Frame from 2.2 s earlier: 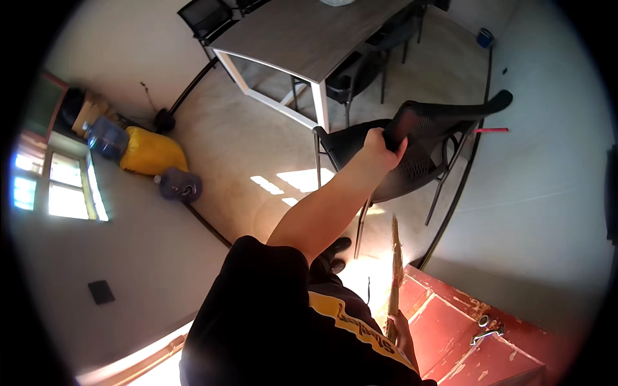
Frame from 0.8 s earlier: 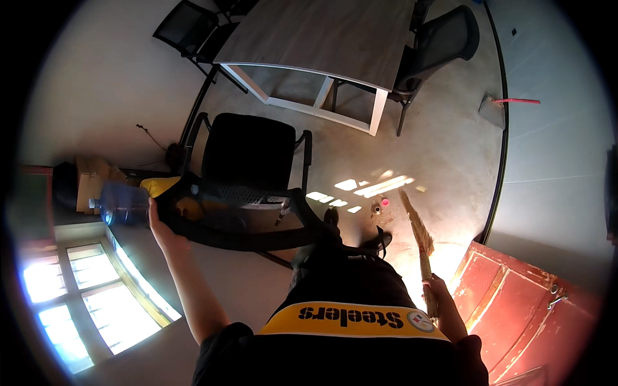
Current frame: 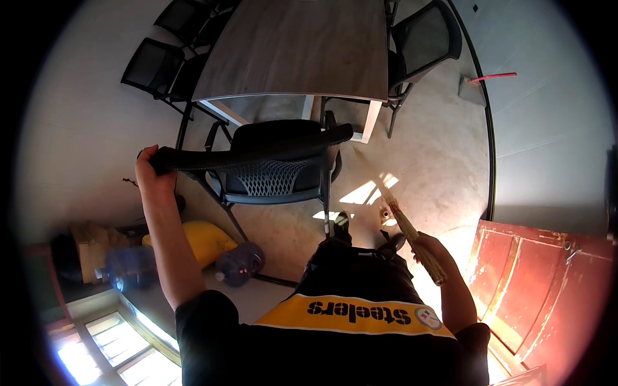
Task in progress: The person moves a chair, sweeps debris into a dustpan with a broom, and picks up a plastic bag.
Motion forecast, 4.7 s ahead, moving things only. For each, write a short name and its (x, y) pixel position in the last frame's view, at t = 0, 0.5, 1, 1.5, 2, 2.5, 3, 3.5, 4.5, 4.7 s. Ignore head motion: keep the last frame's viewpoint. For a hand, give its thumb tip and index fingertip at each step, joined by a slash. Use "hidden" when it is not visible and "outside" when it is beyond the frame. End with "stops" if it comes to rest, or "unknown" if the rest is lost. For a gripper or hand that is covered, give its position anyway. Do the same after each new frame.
black mesh-back armchair: (270, 166) (267, 187) (268, 210) (272, 199) stops
straw broom: (396, 212) (401, 220) (412, 220) (441, 201) (466, 148) (447, 103) (430, 105) (454, 169) (447, 185) (453, 166)
left hand: (156, 146)/(157, 149) (156, 194)/(162, 189) (168, 255)/(173, 255) (310, 211)/(299, 199) (378, 235)/(374, 233) (465, 153)/(462, 153) (491, 169)/(488, 169) (490, 192)/(487, 190) (486, 221)/(483, 219) (483, 212)/(478, 211)
right hand: (418, 240)/(412, 239) (415, 250)/(411, 248) (423, 251)/(420, 250) (447, 241)/(445, 235) (484, 186)/(479, 183) (455, 108)/(449, 101) (462, 104)/(452, 97) (480, 168)/(477, 167) (476, 180)/(470, 179) (485, 162)/(478, 163)

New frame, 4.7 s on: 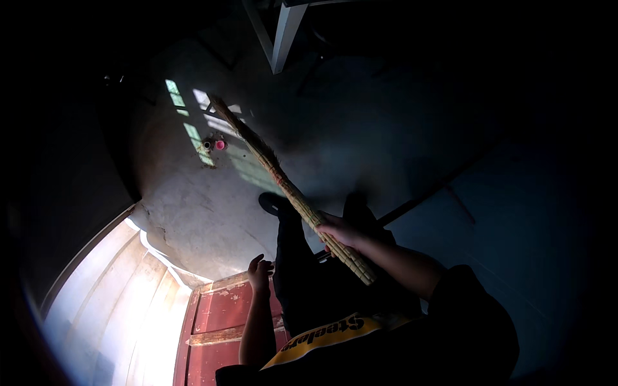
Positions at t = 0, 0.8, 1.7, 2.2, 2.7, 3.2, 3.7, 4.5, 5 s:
straw broom: (280, 179) (404, 160) (437, 180) (450, 152) (371, 153) (412, 161) (437, 146) (318, 171) (233, 197)
metal dustpan with red handle: (444, 185) (444, 185) (476, 155) (440, 108) (270, 181) (230, 216) (271, 186) (220, 174) (166, 226)
left hand: (263, 262)/(263, 255) (470, 228)/(478, 229) (497, 138)/(492, 133) (465, 138)/(453, 129) (236, 271)/(234, 279) (212, 296)/(215, 304) (247, 276)/(251, 277) (189, 267)/(187, 268) (168, 297)/(168, 295)
right hand: (318, 228)/(313, 217) (399, 218)/(392, 210) (440, 225)/(437, 217) (443, 176)/(442, 174) (370, 197)/(368, 195) (417, 197)/(414, 198) (433, 163)/(428, 167) (345, 220)/(345, 216) (268, 231)/(272, 238)

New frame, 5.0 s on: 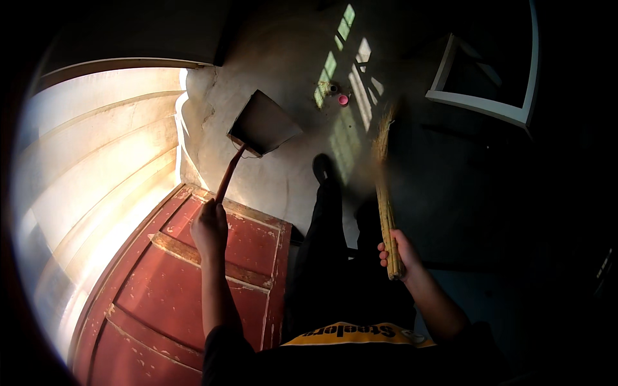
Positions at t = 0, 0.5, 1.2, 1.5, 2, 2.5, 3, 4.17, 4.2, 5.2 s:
straw broom: (381, 179) (389, 154) (366, 71) (387, 104) (418, 124) (401, 137) (399, 140) (391, 142) (387, 147) (385, 131)
metal dustpan with red handle: (263, 125) (268, 145) (289, 148) (281, 154) (289, 152) (303, 135) (298, 127) (289, 138) (289, 137) (280, 149)
left hand: (219, 205)/(216, 201) (234, 203)/(231, 204) (254, 171)/(246, 171) (253, 186)/(248, 184) (270, 162)/(267, 162) (285, 113)/(279, 114) (273, 98)/(265, 100) (259, 116)/(253, 121) (258, 116)/(253, 120) (247, 139)/(243, 143)
right hand: (393, 231)/(385, 236) (430, 228)/(422, 226) (430, 116)/(423, 94) (457, 154)/(448, 130) (471, 203)/(473, 179) (436, 210)/(440, 191) (435, 214)/(439, 196) (426, 221)/(434, 200) (422, 221)/(429, 201) (427, 205)/(432, 184)

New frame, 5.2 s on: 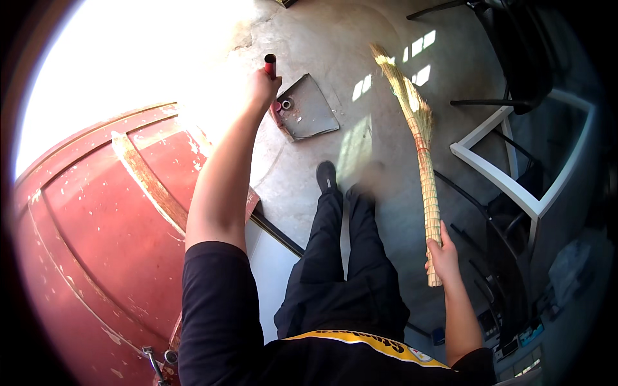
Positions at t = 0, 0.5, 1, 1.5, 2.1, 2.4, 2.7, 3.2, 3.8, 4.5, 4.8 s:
straw broom: (423, 150) (355, 189) (418, 144) (366, 158) (312, 173) (302, 190) (335, 196) (378, 174) (366, 223) (365, 206) (352, 223)
metal dustpan with red handle: (306, 109) (298, 112) (289, 142) (295, 200) (299, 243) (295, 253) (294, 260) (290, 253) (291, 224) (289, 236) (290, 243)
pink bottle cap: (277, 106) (269, 128) (261, 151) (275, 215) (288, 256) (286, 264) (286, 270) (280, 262) (276, 231) (278, 248) (281, 255)
small round metal cap: (287, 104) (287, 104) (270, 148) (279, 212) (287, 256) (285, 265) (284, 271) (279, 263) (275, 231) (277, 249) (280, 257)
left hand: (279, 79)/(271, 81) (269, 79)/(258, 82) (245, 141)/(239, 146) (258, 241)/(254, 242) (283, 277)/(281, 277) (286, 284)/(284, 284) (289, 288)/(288, 287) (280, 268)/(279, 268) (259, 215)/(255, 218) (264, 244)/(263, 245) (265, 249)/(263, 250)
right hand: (431, 241)/(441, 223) (402, 303)/(408, 278) (452, 247)/(459, 223) (418, 228)/(420, 203) (388, 220)/(382, 192) (370, 216)/(358, 193) (419, 224)/(401, 202) (470, 230)/(460, 203) (421, 276)/(423, 252) (431, 272)/(434, 244) (409, 276)/(412, 251)

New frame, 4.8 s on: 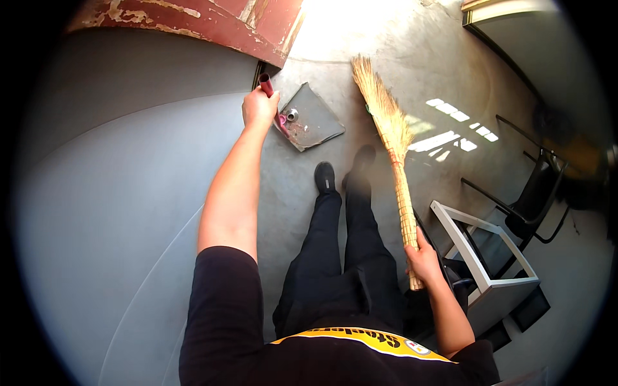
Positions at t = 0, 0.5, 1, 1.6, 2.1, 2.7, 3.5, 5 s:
straw broom: (397, 159) (404, 187) (400, 148) (349, 219) (325, 148) (336, 222) (320, 215) (300, 254)
metal dustpan with red handle: (308, 118) (311, 118) (295, 146) (290, 155) (284, 166) (281, 168) (278, 168) (279, 199)
pink bottle cap: (283, 119) (277, 130) (265, 181) (253, 186) (239, 213) (235, 214) (246, 212) (250, 251)
small round metal cap: (292, 116) (280, 130) (269, 187) (248, 195) (228, 220) (224, 223) (239, 220) (242, 258)
left hand: (279, 94)/(270, 95) (275, 105)/(268, 106) (246, 169)/(240, 174) (232, 167)/(228, 172) (214, 204)/(213, 210) (215, 202)/(215, 208) (216, 207)/(215, 213) (223, 253)/(225, 257)
right hand: (410, 249)/(420, 229) (422, 293)/(433, 268) (422, 233)/(431, 209) (401, 301)/(406, 276) (375, 227)/(380, 198) (394, 305)/(399, 278) (363, 284)/(365, 260) (341, 310)/(341, 291)

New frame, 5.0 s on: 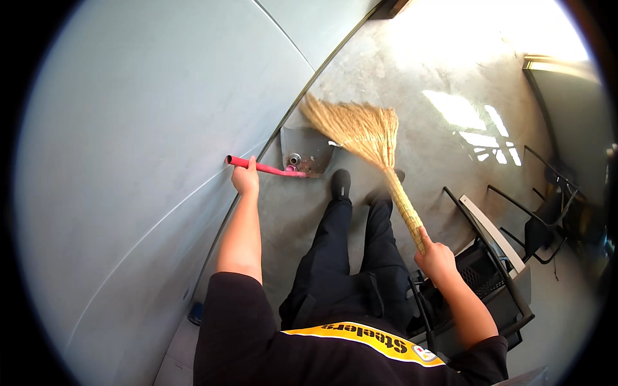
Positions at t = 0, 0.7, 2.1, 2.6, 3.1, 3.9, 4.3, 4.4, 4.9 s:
straw broom: (387, 169) (453, 247) (429, 221) (368, 135) (344, 122) (344, 104) (366, 139) (369, 150) (485, 310)
metal dustpan with red handle: (305, 152) (326, 160) (379, 115) (321, 86) (321, 86) (321, 86) (321, 86) (321, 86) hidden
pink bottle cap: (291, 168) (303, 174) hidden hidden hidden hidden hidden hidden hidden
small round metal cap: (294, 160) (327, 179) (398, 107) (402, 108) hidden hidden hidden hidden hidden
left hand: (253, 158)/(250, 167) (281, 166)/(275, 168) (379, 78)/(372, 63) (301, 156)/(303, 131) (282, 128)/(276, 129) (290, 45)/(270, 61) (314, 101)/(300, 98) (351, 125)/(338, 119) (528, 297)/(512, 289)
right hand: (422, 254)/(425, 228) (415, 321)/(425, 298) (401, 292)/(393, 273) (300, 176)/(313, 163) (376, 282)/(375, 276) (368, 308)/(370, 300) (376, 315)/(376, 309) (385, 319)/(383, 314) (435, 360)/(436, 351)

